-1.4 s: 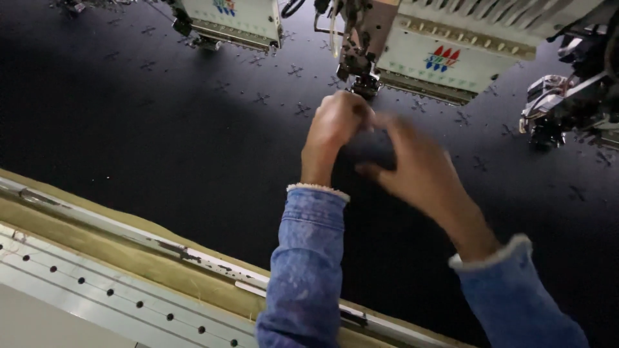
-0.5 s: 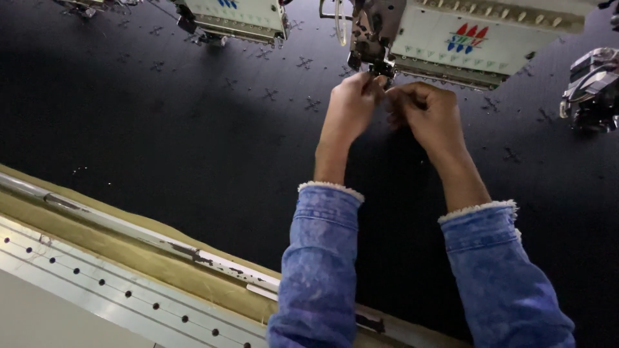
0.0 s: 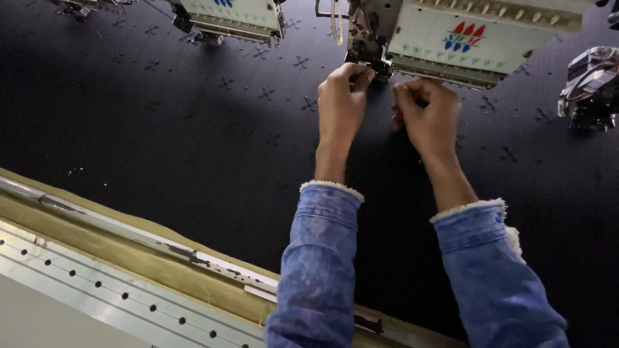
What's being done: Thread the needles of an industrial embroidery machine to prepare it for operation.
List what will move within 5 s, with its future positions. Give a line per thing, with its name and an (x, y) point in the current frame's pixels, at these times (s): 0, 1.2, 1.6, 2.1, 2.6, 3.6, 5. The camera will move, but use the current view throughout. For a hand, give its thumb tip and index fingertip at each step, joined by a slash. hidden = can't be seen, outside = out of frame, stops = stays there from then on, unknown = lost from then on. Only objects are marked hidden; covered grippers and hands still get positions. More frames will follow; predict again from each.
thin dark embroidery thread: (385, 80) (398, 79) (395, 77) (395, 77) (390, 80) (389, 92) (388, 86)
left hand: (372, 76)/(372, 71) (376, 90)/(387, 61) (375, 88)/(387, 60) (380, 89)/(392, 64) (382, 72)/(381, 79) (381, 95)/(391, 88) (377, 81)/(376, 76)
right hand: (397, 87)/(395, 94) (401, 82)/(397, 85) (399, 79)/(396, 83) (401, 78)/(398, 89) (390, 87)/(385, 90) (375, 111)/(368, 106) (395, 91)/(392, 96)

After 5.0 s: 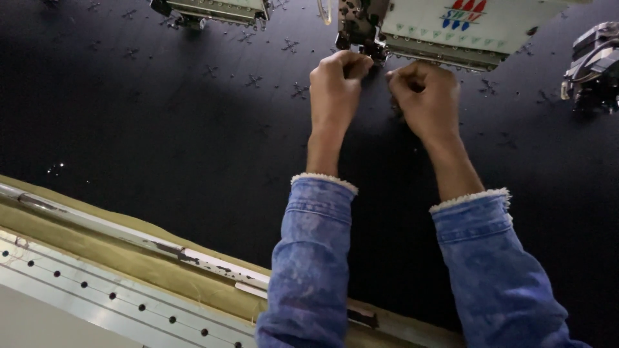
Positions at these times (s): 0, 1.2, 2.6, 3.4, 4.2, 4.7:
thin dark embroidery thread: (383, 71) (392, 62) (391, 62) (369, 101) (384, 84) (380, 109)
left hand: (370, 65)/(370, 59) (370, 76)/(382, 42) (370, 75)/(383, 50) (386, 142)/(383, 134) (383, 103)/(393, 101) (385, 76)/(387, 71)
right hand: (390, 76)/(387, 81) (393, 64)/(385, 72) (395, 63)/(392, 68) (371, 93)/(368, 89) (391, 77)/(387, 74) (381, 170)/(372, 172)

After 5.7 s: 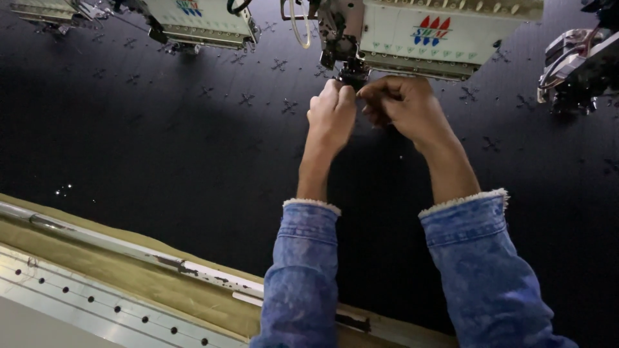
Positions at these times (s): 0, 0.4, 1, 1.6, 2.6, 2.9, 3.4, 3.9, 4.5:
thin dark embroidery thread: (357, 93) (357, 91) (355, 89) (361, 125) (374, 77) stops
left hand: (349, 88)/(347, 99) (348, 85)/(351, 88) (342, 83)/(345, 79) (373, 101)/(376, 95) (350, 100)/(358, 75) (352, 103)/(358, 74) (353, 104)/(359, 68) stops
right hand: (372, 95)/(361, 89) (366, 90)/(361, 91) (367, 89)/(362, 90) (342, 188)/(348, 190) (379, 77)/(378, 79) stops

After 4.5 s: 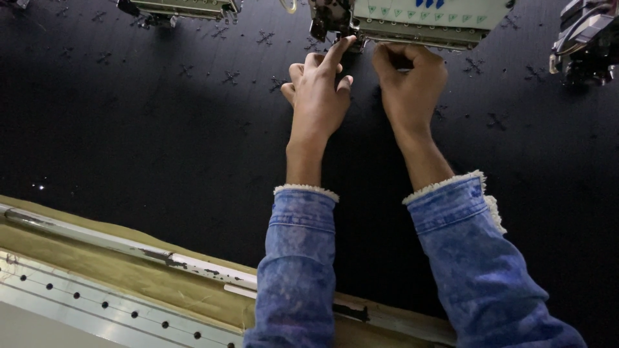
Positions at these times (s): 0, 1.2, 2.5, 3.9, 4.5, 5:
thin dark embroidery thread: (371, 46) (371, 45) (367, 44) (343, 58) (348, 82) (358, 58)
left hand: (348, 80)/(353, 37) (350, 79)/(356, 35) (355, 47)/(361, 30) (310, 37)/(315, 25) (344, 102)/(352, 103) (316, 46)/(322, 45)
right hand: (376, 47)/(377, 51) (372, 45)/(371, 49) (371, 45)/(371, 50) (352, 67)/(347, 65) (365, 81)/(354, 70) (372, 77)/(362, 58)

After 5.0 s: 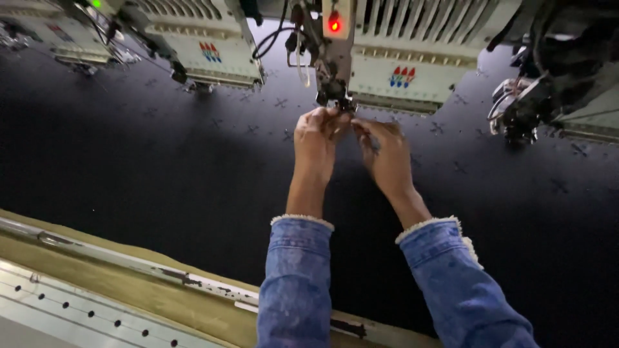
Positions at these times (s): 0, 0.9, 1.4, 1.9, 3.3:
thin dark embroidery thread: (351, 119) (353, 123) (359, 123) (356, 140) (353, 123)
left hand: (320, 110)/(325, 110) (357, 139)/(361, 126) (354, 143)/(359, 145) (352, 116)/(357, 116) (348, 123)/(347, 130)
right hand: (361, 132)/(354, 119) (358, 122)/(359, 108) (364, 120)/(358, 112) (372, 184)/(361, 180) (369, 128)/(356, 118)

